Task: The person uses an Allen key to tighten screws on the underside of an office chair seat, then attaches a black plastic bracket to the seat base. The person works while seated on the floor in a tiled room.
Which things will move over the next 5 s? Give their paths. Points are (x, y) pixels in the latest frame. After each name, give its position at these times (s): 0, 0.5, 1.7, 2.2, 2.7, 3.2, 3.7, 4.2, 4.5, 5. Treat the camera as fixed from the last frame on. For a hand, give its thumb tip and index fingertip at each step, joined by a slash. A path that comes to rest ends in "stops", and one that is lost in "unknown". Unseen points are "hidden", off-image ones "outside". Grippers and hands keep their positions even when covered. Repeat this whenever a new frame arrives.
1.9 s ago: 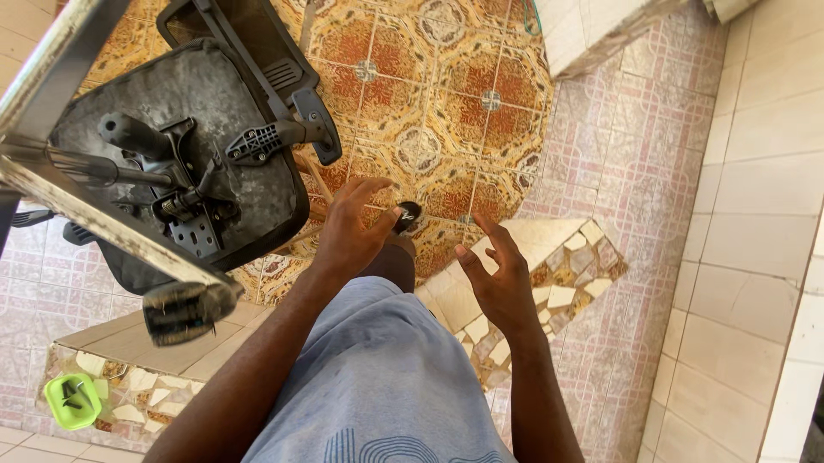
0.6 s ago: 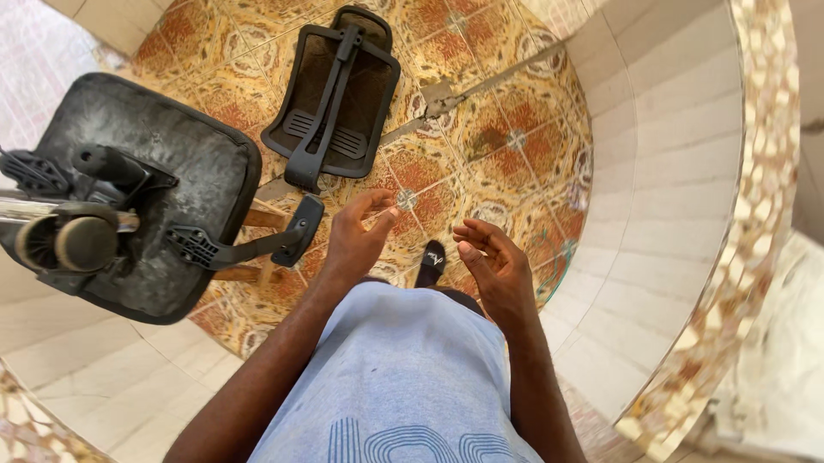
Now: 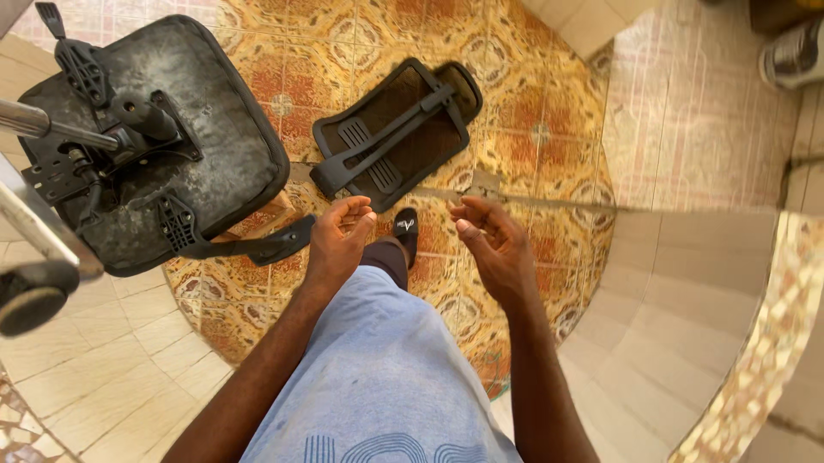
black mesh chair backrest with mounting bracket: (397, 134) (397, 134) (332, 47) (332, 61) (345, 65) (367, 99) (370, 108) (265, 65) (201, 54) (158, 27)
left hand: (371, 216)/(368, 202) (323, 81)/(325, 72) (289, 35)/(292, 48) (272, 33)/(279, 48) (287, 26)/(287, 45) (327, 48)/(324, 57) (348, 48)/(344, 53) (242, 33)/(239, 40) (177, 25)/(172, 32) (132, 18)/(125, 28)
right hand: (462, 225)/(464, 201) (346, 107)/(355, 91) (314, 9)/outside (315, 24)/(320, 18) (332, 25)/(335, 19) (366, 58)/(366, 53) (367, 35)/(364, 40) outside outside outside

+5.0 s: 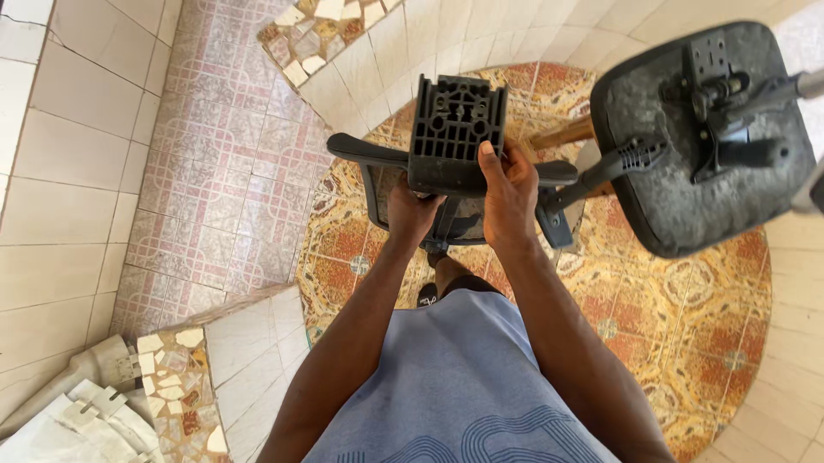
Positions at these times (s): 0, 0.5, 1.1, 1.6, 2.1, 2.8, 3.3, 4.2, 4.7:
black mesh chair backrest with mounting bracket: (453, 167) (480, 244) (584, 390) (631, 441) (673, 391) (684, 310) (684, 314) (666, 293) (652, 288)
left hand: (445, 190)/(426, 183) (467, 203)/(460, 200) (585, 354)/(581, 341) (667, 416)/(654, 405) (699, 360)/(682, 345) (716, 282)/(678, 283) (705, 276)/(676, 287) (691, 273)/(657, 275) (686, 271)/(656, 272)
right hand: (487, 150)/(481, 139) (510, 240)/(507, 229) (620, 412)/(613, 386) outside/(627, 444) (687, 421)/(673, 396) (708, 329)/(681, 317) (713, 333)/(682, 324) (683, 312)/(667, 307) (667, 307)/(649, 303)

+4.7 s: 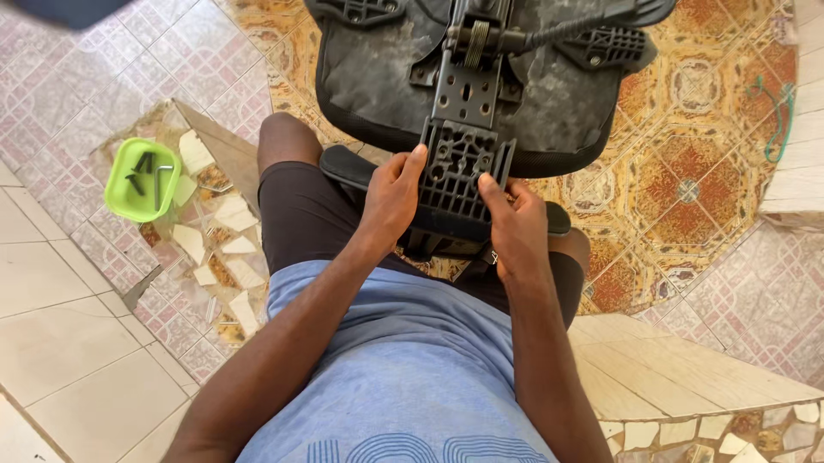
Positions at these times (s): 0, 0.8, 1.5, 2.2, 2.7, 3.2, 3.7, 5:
black mesh chair backrest with mounting bracket: (456, 193) (449, 201) (449, 185) (445, 164) (448, 164) (447, 164) (444, 161) (441, 162)
left hand: (418, 149)/(427, 178) (434, 133)/(435, 109) (425, 111)/(435, 100) (420, 104)/(436, 127) (433, 100)/(435, 129) (430, 102)/(434, 124) (417, 96)/(434, 122) (439, 85)/(436, 112)
right hand: (484, 180)/(477, 185) (483, 183)/(473, 185) (487, 160)/(473, 158) (486, 127)/(478, 141) (482, 116)/(481, 157) (479, 114)/(471, 142) (495, 108)/(471, 129) (471, 100)/(466, 130)

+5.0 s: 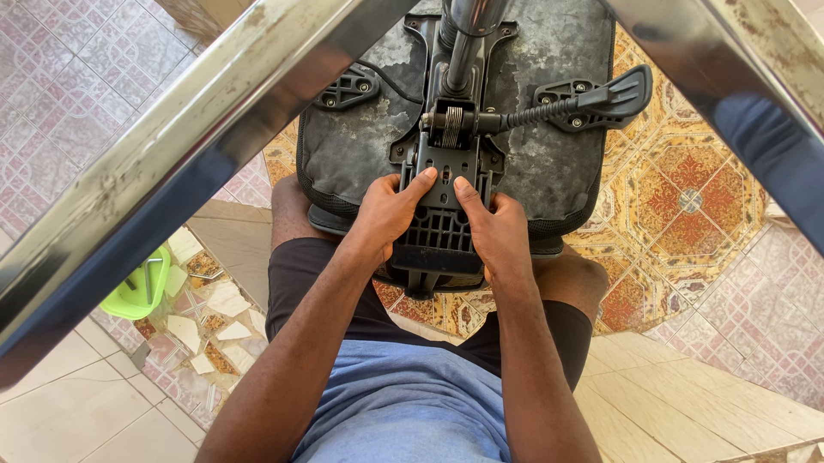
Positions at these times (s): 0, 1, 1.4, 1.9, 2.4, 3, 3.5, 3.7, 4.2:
black mesh chair backrest with mounting bracket: (438, 238) (437, 237) (437, 238) (442, 240) (442, 241) (410, 249) stops
left hand: (429, 173)/(430, 191) (435, 168)/(435, 185) (439, 166)/(437, 183) (438, 169)/(438, 186) (431, 172)/(435, 190) (303, 246)/(308, 245) (146, 318)/(146, 313) (89, 330)/(83, 326) (121, 285)/(107, 287)
right hand: (462, 186)/(460, 208) (469, 184)/(461, 202) (472, 186)/(463, 203) (471, 185)/(466, 202) (467, 190)/(463, 205) (476, 227)/(475, 243) (159, 349)/(167, 341) (106, 352)/(112, 345) (103, 297)/(107, 292)

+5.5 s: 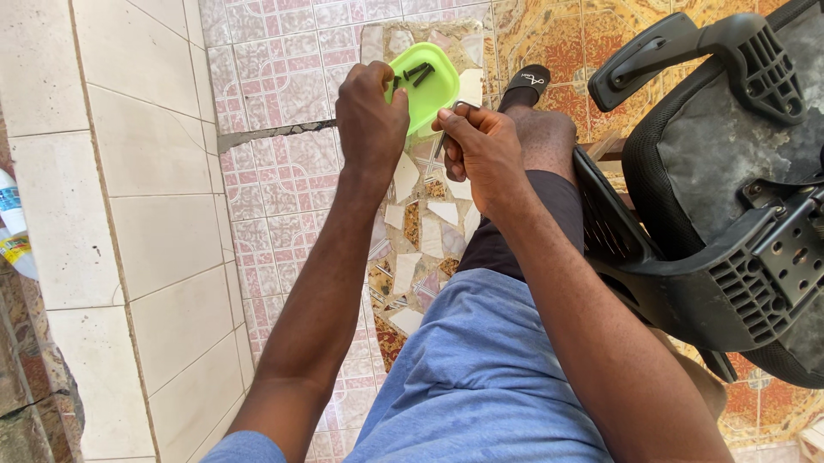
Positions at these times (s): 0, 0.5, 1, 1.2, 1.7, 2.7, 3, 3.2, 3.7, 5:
silver Allen key: (448, 125) (461, 137) (578, 185) (641, 253) (751, 349) hidden hidden hidden (774, 275) (785, 281)
black socket-head screw: (395, 84) (400, 83) (557, 160) (625, 217) (784, 336) outside outside outside outside (817, 271)
left hand: (403, 86)/(391, 78) (397, 89)/(390, 61) (551, 176)/(558, 157) (621, 231)/(632, 217) (773, 340)/(800, 335) (795, 289)/(810, 237) (782, 261)/(746, 222) (770, 252)/(736, 234) (764, 252)/(728, 234) (777, 278)/(794, 263)
right hand: (444, 111)/(440, 128) (459, 127)/(454, 140) (592, 200)/(593, 177) (668, 258)/(671, 245) (786, 353)/(808, 338) outside outside outside outside outside

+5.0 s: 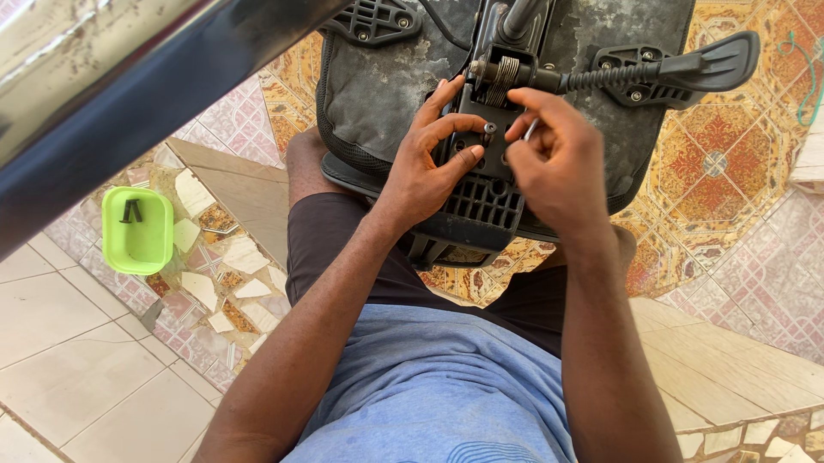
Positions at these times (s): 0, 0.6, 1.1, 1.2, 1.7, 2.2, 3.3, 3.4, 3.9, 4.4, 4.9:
silver Allen key: (530, 130) (541, 151) (535, 148) (524, 144) (514, 112) (506, 111) (505, 106) (504, 105) (507, 109) (503, 104) (499, 119)
left hand: (481, 154)/(485, 131) (520, 166)/(520, 161) (522, 188)/(524, 193) (521, 182)/(527, 196) (491, 135)/(484, 118) (487, 135)/(488, 123) stops
right hand: (518, 142)/(510, 102) (548, 142)/(545, 121) (552, 146)/(549, 124) (540, 152)/(532, 126) (511, 116)/(509, 100) (518, 111)/(496, 103) (510, 106)/(503, 95) (507, 105)/(502, 95) (521, 106)/(503, 101) (516, 105)/(506, 97) (505, 124)/(495, 115)

